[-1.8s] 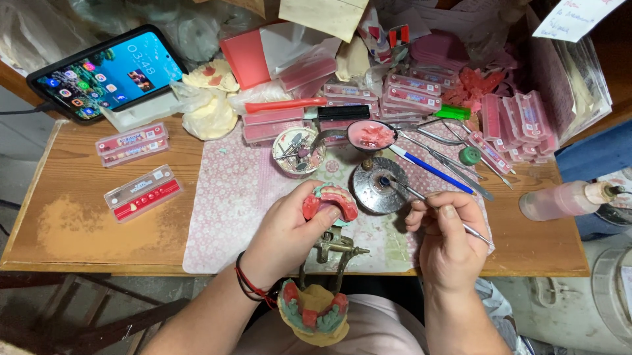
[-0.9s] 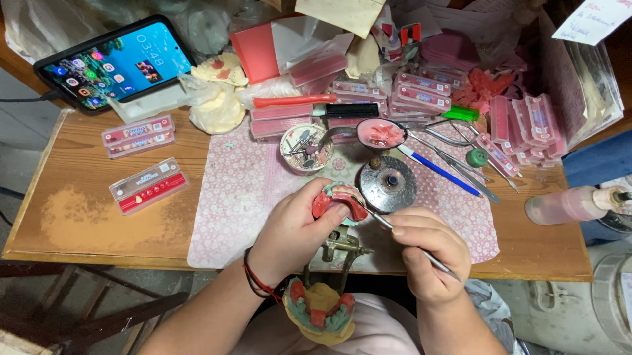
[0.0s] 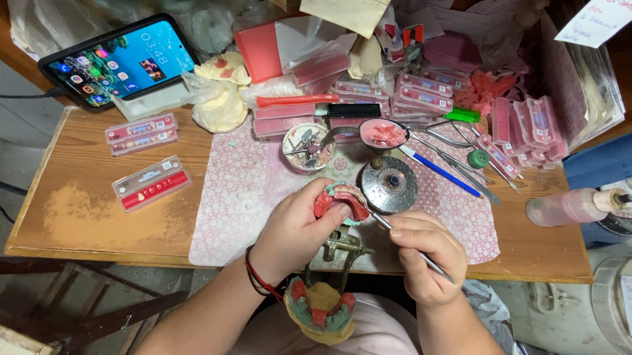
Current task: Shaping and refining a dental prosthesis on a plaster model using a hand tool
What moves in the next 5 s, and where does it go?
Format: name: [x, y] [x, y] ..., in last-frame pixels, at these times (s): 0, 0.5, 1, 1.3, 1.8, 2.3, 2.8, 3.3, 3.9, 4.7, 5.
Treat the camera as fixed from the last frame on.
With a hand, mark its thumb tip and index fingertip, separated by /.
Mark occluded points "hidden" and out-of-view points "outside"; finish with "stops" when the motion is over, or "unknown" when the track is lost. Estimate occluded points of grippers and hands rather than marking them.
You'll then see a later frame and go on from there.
metal wax carving tool: [407, 242] [409, 246] [410, 252] [412, 254] [407, 253] [406, 246] [412, 233] [418, 229] [409, 230] [445, 209] [449, 212]
right hand: [407, 252]/[393, 237] [409, 254]/[396, 238] [406, 257]/[395, 247] [407, 258]/[394, 247] [404, 259]/[391, 244] [403, 254]/[392, 238] [415, 243]/[394, 230] [423, 237]/[400, 223] [378, 240]/[392, 241] [448, 210]/[437, 188] [451, 207]/[437, 198]

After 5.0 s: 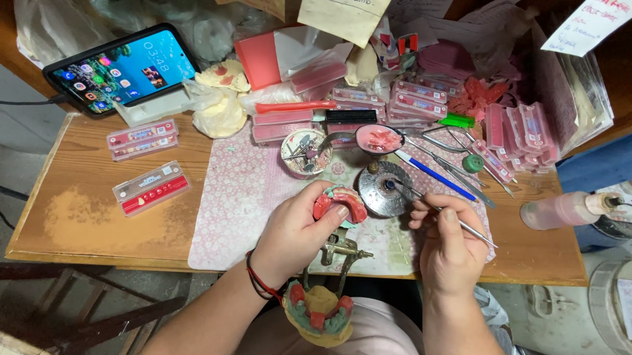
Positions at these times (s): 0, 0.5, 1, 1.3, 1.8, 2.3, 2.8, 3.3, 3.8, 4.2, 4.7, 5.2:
metal wax carving tool: [444, 214] [444, 216] [443, 215] [437, 234] [403, 248] [404, 249] [427, 251] [393, 232] [393, 231] [442, 220] [448, 212] [464, 179]
right hand: [447, 209]/[432, 200] [452, 212]/[432, 201] [450, 213]/[433, 203] [438, 235]/[425, 222] [403, 258]/[389, 241] [405, 260]/[392, 242] [424, 263]/[411, 240] [387, 260]/[381, 238] [383, 258]/[382, 239] [444, 228]/[443, 199] [451, 210]/[445, 204] [472, 182]/[459, 165]

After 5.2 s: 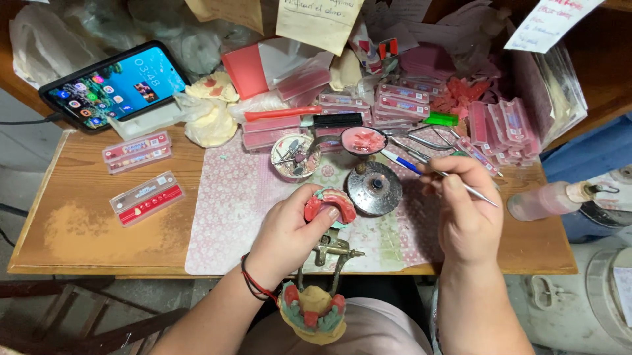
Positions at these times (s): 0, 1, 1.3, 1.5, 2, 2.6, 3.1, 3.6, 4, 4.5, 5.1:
hinged articulator with dental casts and wax denture: [328, 255] [284, 234] [287, 235] [292, 239] [304, 254] [304, 261] [304, 252] [305, 243] stops
metal wax carving tool: [444, 176] [363, 242] [365, 230] [363, 230] [370, 234] [372, 240] [373, 238] [386, 231] stops
left hand: [332, 211]/[328, 200] [278, 187]/[270, 171] [287, 209]/[274, 169] [289, 216]/[289, 182] [299, 238]/[308, 213] [297, 239]/[309, 222] [293, 233]/[302, 213] [286, 223]/[297, 206] [286, 224]/[296, 205] [285, 222]/[296, 207] [286, 224]/[304, 203]
right hand: [451, 177]/[439, 162] [317, 311]/[355, 276] [325, 292]/[357, 262] [328, 287]/[359, 257] [338, 290]/[369, 261] [337, 300]/[370, 269] [338, 284]/[369, 262] [341, 274]/[376, 260] [341, 270]/[374, 260] stops

